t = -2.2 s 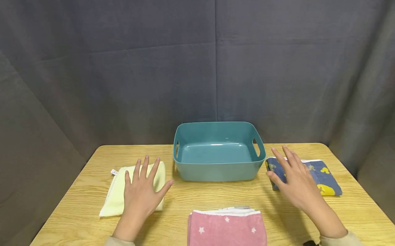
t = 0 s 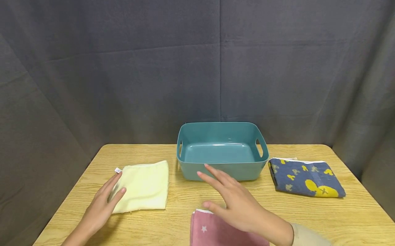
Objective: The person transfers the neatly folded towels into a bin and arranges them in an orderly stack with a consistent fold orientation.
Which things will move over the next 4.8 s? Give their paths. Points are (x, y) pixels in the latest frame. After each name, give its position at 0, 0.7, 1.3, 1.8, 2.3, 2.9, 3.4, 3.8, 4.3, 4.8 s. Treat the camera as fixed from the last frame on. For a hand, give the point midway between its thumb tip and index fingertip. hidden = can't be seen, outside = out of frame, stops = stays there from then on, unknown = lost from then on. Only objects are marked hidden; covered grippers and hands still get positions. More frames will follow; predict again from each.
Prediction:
left hand: (129, 176) (126, 174) (121, 174) (121, 173) (122, 172) (123, 177) (124, 180) (125, 182) stops
right hand: (200, 184) (180, 183) (168, 176) (159, 172) (155, 168) (158, 171) (162, 171) (165, 177) (165, 184) (164, 189)

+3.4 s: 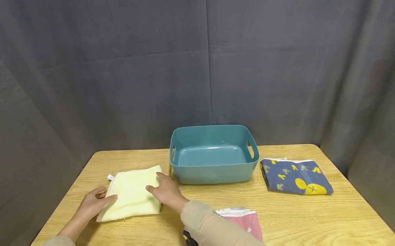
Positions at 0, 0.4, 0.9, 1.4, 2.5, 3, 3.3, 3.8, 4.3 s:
pale yellow towel: (132, 194) (132, 194) (132, 194) (131, 194) (128, 196) (131, 199) (135, 200) (142, 203) (151, 203)
left hand: (117, 186) (118, 189) (120, 191) (119, 190) (117, 186) (121, 188) (125, 189) (131, 192) (138, 192)
right hand: (156, 176) (158, 181) (159, 188) (158, 193) (156, 190) (155, 193) (158, 195) (168, 198) (178, 198)

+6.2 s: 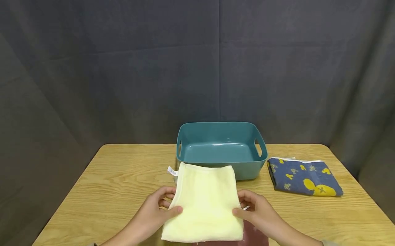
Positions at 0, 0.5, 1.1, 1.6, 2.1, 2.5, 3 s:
pale yellow towel: (205, 203) (215, 199) (217, 190) (218, 176) (219, 165) (216, 157) (216, 151)
left hand: (184, 195) (192, 191) (194, 183) (193, 170) (194, 162) (193, 155) (193, 149)
right hand: (229, 199) (239, 197) (241, 189) (242, 177) (242, 165) (240, 157) (239, 150)

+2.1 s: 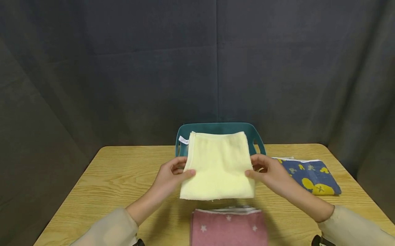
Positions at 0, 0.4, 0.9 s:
pale yellow towel: (218, 165) (216, 158) (215, 151)
left hand: (194, 162) (192, 156) (193, 150)
right hand: (242, 165) (239, 157) (238, 150)

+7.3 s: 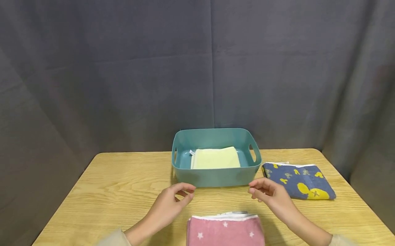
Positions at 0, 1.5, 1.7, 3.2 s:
left hand: (197, 188) (195, 217) (194, 219) unknown
right hand: (247, 183) (256, 210) (256, 213) unknown

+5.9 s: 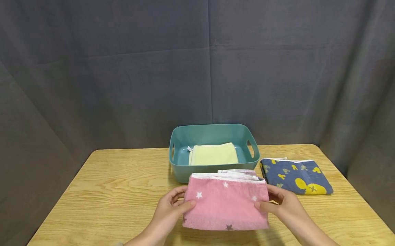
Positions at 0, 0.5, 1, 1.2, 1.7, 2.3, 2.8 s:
pink towel with stars: (226, 202) (223, 193) (224, 184) (224, 181) (224, 175) (223, 165) hidden
left hand: (195, 189) (192, 181) unknown
right hand: (253, 190) (251, 182) (250, 174) (250, 171) (250, 165) (248, 156) unknown

